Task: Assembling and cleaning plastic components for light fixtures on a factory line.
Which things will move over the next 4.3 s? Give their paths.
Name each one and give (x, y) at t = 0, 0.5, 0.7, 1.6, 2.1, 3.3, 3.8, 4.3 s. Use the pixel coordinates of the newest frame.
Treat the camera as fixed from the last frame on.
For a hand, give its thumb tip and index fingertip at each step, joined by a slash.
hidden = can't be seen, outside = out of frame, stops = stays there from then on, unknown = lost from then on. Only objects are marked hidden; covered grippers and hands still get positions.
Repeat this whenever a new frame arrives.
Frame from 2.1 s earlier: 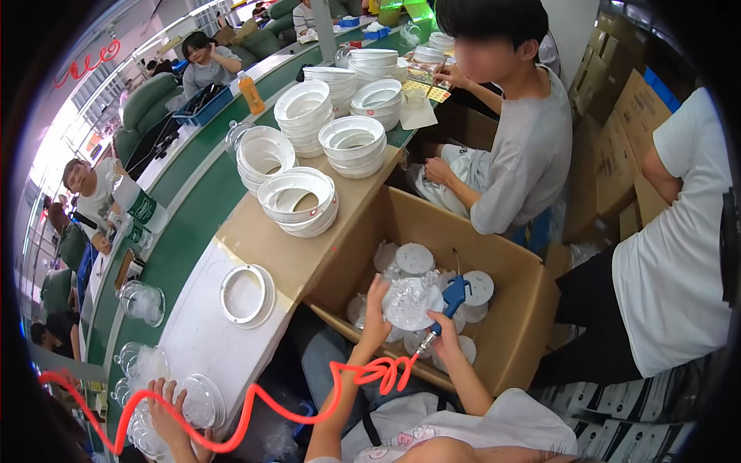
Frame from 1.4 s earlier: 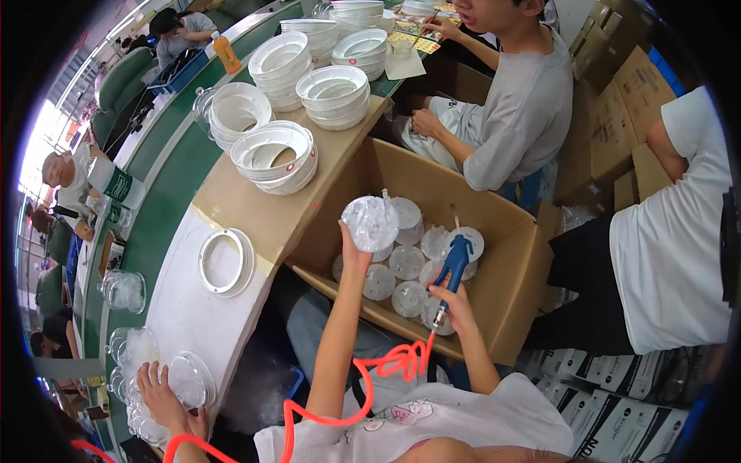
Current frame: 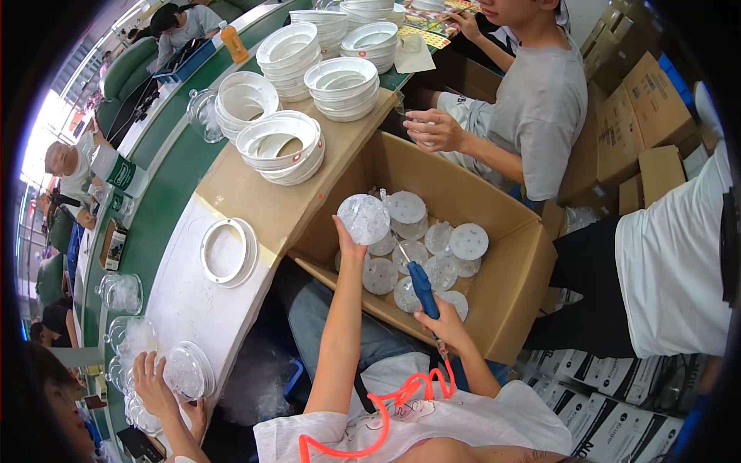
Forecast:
blue air blow gun: (423, 289) (408, 299) (403, 298) (401, 282) (411, 290) (408, 289) (422, 285) (403, 294)
right hand: (417, 313)/(422, 310) (409, 324)/(413, 318) (405, 324)/(409, 318) (402, 310)/(407, 303) (414, 318)/(417, 314) (412, 316)/(416, 309) (426, 310)/(429, 305) (403, 316)/(420, 314)

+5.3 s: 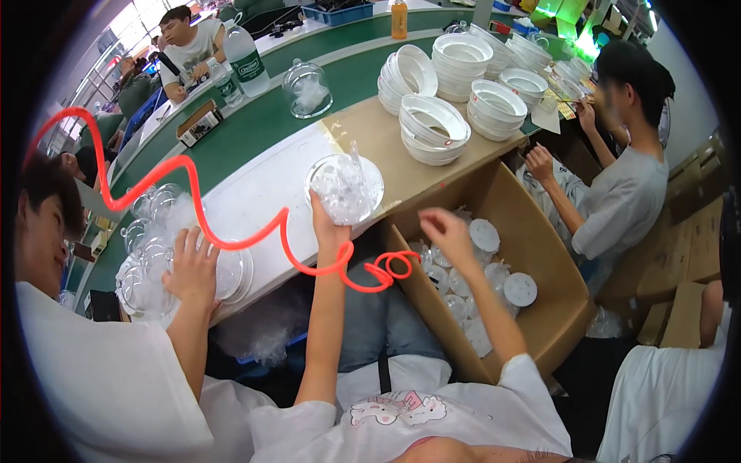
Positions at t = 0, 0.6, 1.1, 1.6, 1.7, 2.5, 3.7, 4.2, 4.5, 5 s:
clear plastic cross ornament: (345, 189) (344, 156) (384, 115) (369, 133) (366, 136) (331, 182) (348, 160) (340, 172) stops
left hand: (314, 190)/(330, 176) (294, 152)/(324, 147) (300, 217)/(312, 196) (316, 217)/(327, 199) (350, 219)/(347, 198) (279, 169)/(310, 164) (341, 214)/(304, 185) (347, 218)/(302, 179) (348, 221)/(307, 184) (347, 222)/(311, 184)
right hand: (423, 222)/(425, 214) (362, 141)/(358, 128) (403, 99)/(404, 89) (380, 117)/(382, 106) (379, 120)/(380, 110) (343, 162)/(337, 148) (354, 134)/(360, 122) (334, 147)/(336, 128) (331, 152)/(333, 133) unknown

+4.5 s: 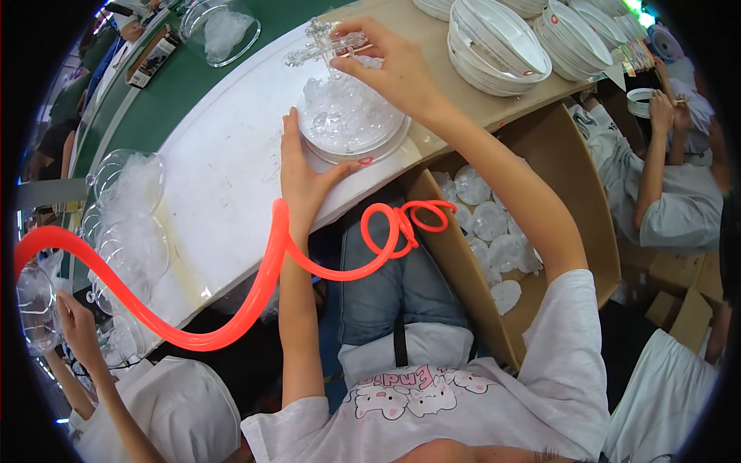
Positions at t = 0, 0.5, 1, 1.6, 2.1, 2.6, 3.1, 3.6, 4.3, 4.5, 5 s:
left hand: (358, 165)/(294, 113) (357, 165)/(300, 113) (357, 166)/(304, 112) (357, 167)/(296, 114) (360, 167)/(298, 112) (360, 168)/(298, 114) (359, 168)/(300, 116) (354, 167)/(304, 114) (355, 167)/(309, 115) (356, 166)/(308, 116) (357, 166)/(303, 111)

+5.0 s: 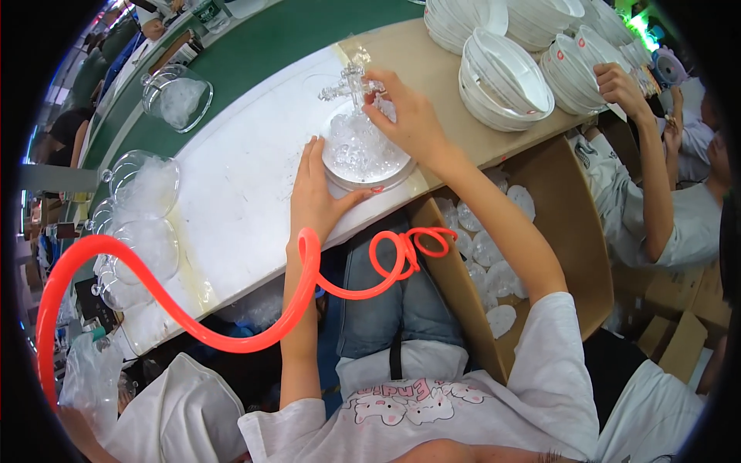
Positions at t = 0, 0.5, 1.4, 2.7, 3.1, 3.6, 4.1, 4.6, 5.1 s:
clear plastic cross ornament: (362, 138) (338, 138) (226, 172) stops
blue air blow gun: hidden hidden (482, 280) (479, 272) (515, 285) (531, 279) (524, 287) (506, 296) (520, 295)
white plastic base ring: (368, 154) (340, 149) (238, 180) stops
white plastic base ring: (509, 74) (509, 74) (461, 32) (387, 149) stops
clear plastic ornament with round base: (520, 204) (520, 204) (520, 204) (520, 204) (517, 206) (509, 192) (502, 187) (488, 180) (473, 185)
left hand: (368, 193)/(320, 137) (336, 195)/(294, 145) (298, 268)/(258, 251) (405, 236)/(424, 256) (506, 207)/(517, 199) (497, 196)/(510, 188) (491, 165)/(498, 169) (472, 164)/(487, 166) (459, 165)/(471, 168)
right hand: (371, 104)/(370, 77) (374, 178)/(384, 107) (509, 82)/(497, 64) (459, 281)/(460, 274) (488, 297)/(493, 290) (500, 294)/(512, 285) (495, 322)/(507, 303) (483, 326)/(495, 314) (501, 327)/(508, 316)

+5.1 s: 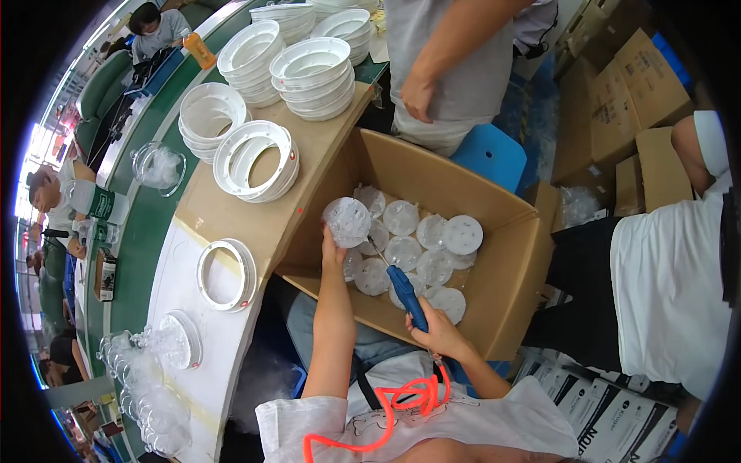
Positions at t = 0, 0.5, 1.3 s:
left hand: (322, 218)/(337, 210) (321, 217)/(336, 210) (311, 202)/(322, 195)

